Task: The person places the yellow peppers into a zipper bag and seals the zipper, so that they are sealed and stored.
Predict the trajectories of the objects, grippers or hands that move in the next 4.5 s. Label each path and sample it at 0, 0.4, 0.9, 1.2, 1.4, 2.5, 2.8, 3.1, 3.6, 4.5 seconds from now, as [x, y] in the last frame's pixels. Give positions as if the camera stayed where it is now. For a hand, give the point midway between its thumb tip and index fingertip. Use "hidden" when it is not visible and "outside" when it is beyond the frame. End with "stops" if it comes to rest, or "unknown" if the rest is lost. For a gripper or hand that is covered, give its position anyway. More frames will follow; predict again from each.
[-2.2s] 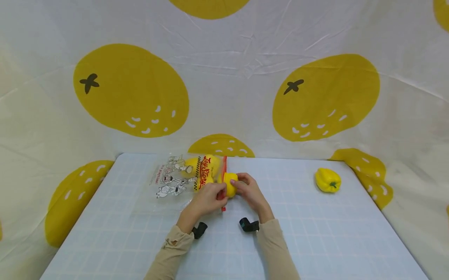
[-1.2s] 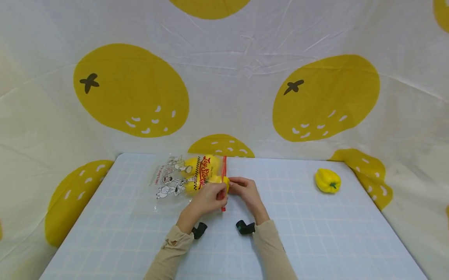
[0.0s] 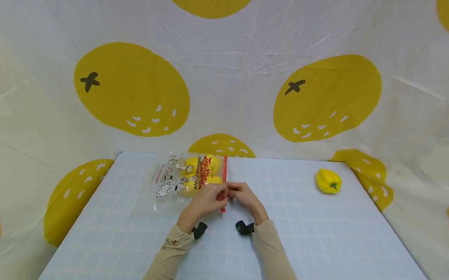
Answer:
yellow bell pepper: [328, 181] [328, 181] [328, 181] [328, 181] [327, 180] [319, 172] [298, 164] [275, 162] [243, 173] [233, 186]
right hand: [224, 191] [243, 179] [326, 162] [344, 173] [339, 176] [324, 168] [303, 159] [278, 157] [248, 170] [235, 177]

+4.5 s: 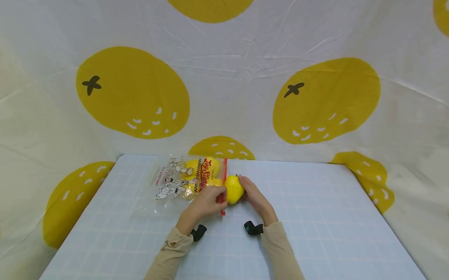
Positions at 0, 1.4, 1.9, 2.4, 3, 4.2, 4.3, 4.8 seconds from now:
yellow bell pepper: [233, 189] [229, 190] [228, 189] [222, 188] [215, 184] stops
left hand: [224, 204] [224, 204] [226, 203] [225, 204] [226, 203] [227, 198] [226, 198] [216, 220]
right hand: [235, 180] [232, 181] [233, 183] [228, 184] [230, 189] [233, 182] [235, 181] [228, 212]

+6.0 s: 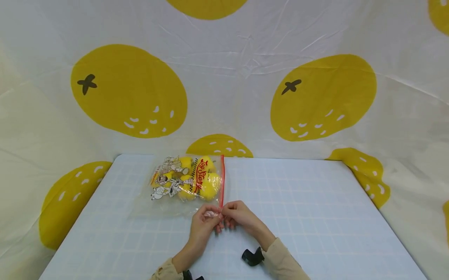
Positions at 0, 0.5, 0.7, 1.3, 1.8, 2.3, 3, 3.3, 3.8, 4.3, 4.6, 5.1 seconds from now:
right hand: [220, 217] [219, 212] [219, 209] [217, 216] [219, 211] [218, 201] [219, 191] [217, 192] [222, 192] [223, 183] [222, 182] [218, 190]

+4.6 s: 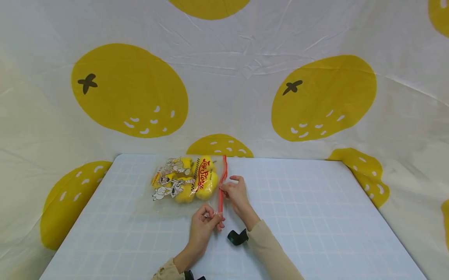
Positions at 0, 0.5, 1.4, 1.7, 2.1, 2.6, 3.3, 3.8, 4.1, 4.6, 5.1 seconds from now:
clear printed zipper bag: [182, 184] [183, 184] [184, 185] [183, 186] [184, 186] [184, 186] [184, 186] [185, 186] [191, 185] [218, 185] [223, 184]
yellow bell pepper: [184, 191] [184, 191] [184, 191] [184, 191] [184, 191] [184, 191] [184, 191] [184, 191] [191, 192] [218, 194] [225, 193]
yellow bell pepper: [207, 187] [207, 187] [207, 187] [207, 187] [207, 187] [207, 187] [207, 187] [207, 187] [213, 189] [239, 188] [246, 188]
left hand: [217, 218] [218, 220] [218, 220] [218, 221] [222, 221] [223, 215] [169, 187] [150, 177] [154, 177] [181, 178] [185, 176]
right hand: [224, 183] [221, 191] [222, 160] [220, 156] [224, 174] [224, 191] [224, 192] [224, 192] [229, 192] [256, 191] [261, 190]

